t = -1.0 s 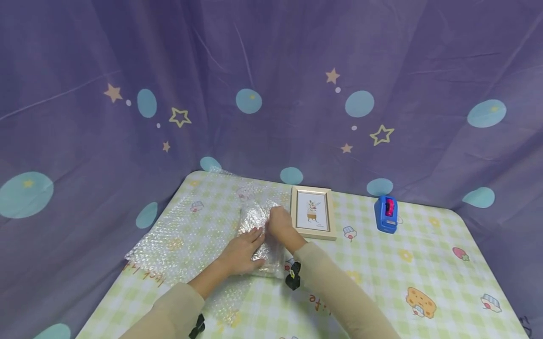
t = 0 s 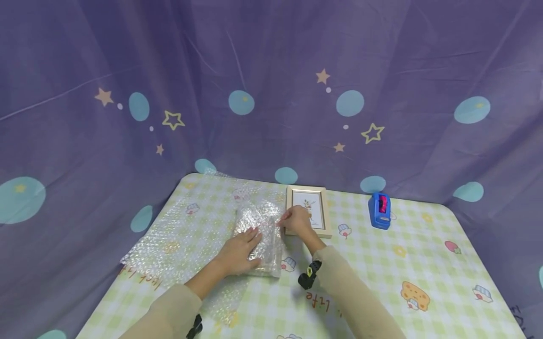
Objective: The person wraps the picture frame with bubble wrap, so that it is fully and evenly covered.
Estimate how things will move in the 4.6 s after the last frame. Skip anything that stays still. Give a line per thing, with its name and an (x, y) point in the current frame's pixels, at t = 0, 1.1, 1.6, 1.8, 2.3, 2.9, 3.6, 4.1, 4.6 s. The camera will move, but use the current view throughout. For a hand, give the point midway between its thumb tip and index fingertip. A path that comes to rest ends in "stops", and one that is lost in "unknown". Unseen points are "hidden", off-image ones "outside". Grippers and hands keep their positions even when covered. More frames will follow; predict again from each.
left hand: (255, 247) (256, 244) (259, 236) (259, 236) (259, 235) (253, 234) (251, 235) (231, 227) (230, 233)
right hand: (275, 222) (266, 231) (266, 230) (264, 231) (263, 231) (268, 229) (270, 230) (279, 237) (275, 242)

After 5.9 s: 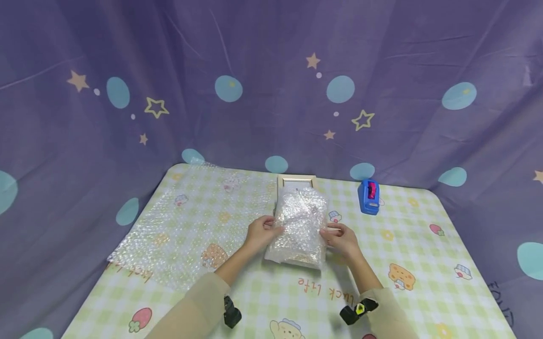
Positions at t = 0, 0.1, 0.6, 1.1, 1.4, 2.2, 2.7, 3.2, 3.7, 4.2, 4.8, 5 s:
bubble-wrapped picture frame: (300, 227) (307, 230) (340, 242) (357, 251) (356, 251) (354, 248) stops
left hand: (273, 223) (280, 224) (310, 236) (327, 246) (325, 247) (326, 245) (313, 240) (269, 225) (206, 211) (158, 209) (145, 215) (144, 216)
right hand: (318, 230) (325, 231) (359, 242) (377, 249) (377, 245) (373, 246) (375, 235) (332, 212) (278, 214) (257, 216) (250, 217) (250, 218)

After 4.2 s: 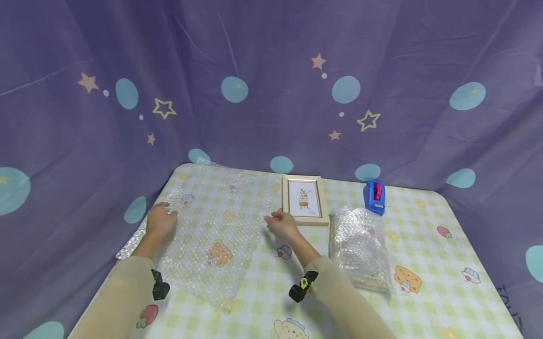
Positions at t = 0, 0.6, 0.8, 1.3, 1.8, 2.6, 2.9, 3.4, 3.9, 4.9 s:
clear bubble wrap sheet: (204, 230) (208, 229) (209, 227) (211, 213) (219, 199) (222, 205) (222, 206) (216, 211) stops
left hand: (165, 208) (152, 214) (151, 215) (149, 195) (161, 179) (168, 181) (171, 180) (198, 199) (210, 215) (262, 196)
right hand: (262, 216) (255, 217) (255, 217) (258, 218) (262, 208) (254, 221) (256, 220) (258, 218) (263, 217) (309, 197)

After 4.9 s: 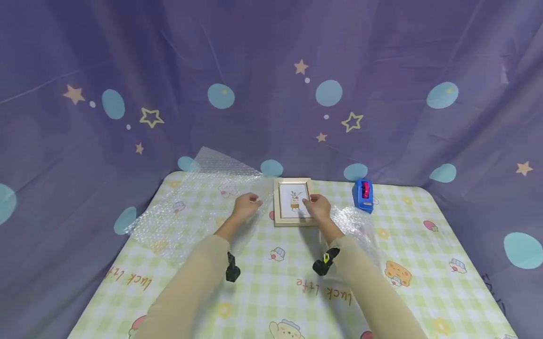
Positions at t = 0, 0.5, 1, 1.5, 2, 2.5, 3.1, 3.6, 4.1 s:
wooden picture frame with plant print: (294, 202) (294, 202) (295, 202) (300, 190) (291, 187) (269, 191) (238, 198) (215, 209) (214, 215)
left hand: (253, 200) (268, 202) (269, 205) (273, 193) (263, 191) (240, 195) (208, 204) (185, 216) (185, 224)
right hand: (299, 198) (305, 196) (304, 200) (313, 190) (307, 190) (286, 195) (254, 203) (233, 214) (231, 219)

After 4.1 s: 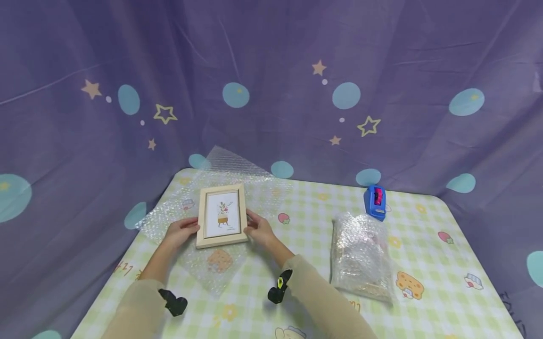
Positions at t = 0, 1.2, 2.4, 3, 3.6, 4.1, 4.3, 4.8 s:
clear bubble wrap sheet: (216, 218) (250, 223) stops
wooden picture frame with plant print: (222, 215) (254, 214) stops
left hand: (194, 222) (225, 220) stops
right hand: (239, 219) (269, 222) stops

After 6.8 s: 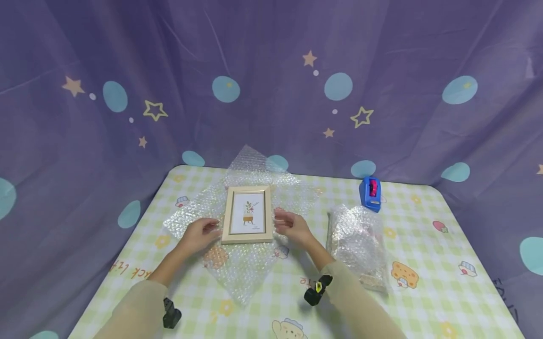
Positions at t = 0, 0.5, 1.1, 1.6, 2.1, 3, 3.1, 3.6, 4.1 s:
wooden picture frame with plant print: (248, 214) (248, 214) (248, 214) (248, 214) (248, 214) (254, 230) stops
left hand: (214, 228) (214, 268) (212, 273) (213, 263) (221, 254) (224, 243) stops
right hand: (269, 223) (268, 253) (263, 262) (260, 265) (266, 252) (270, 243) stops

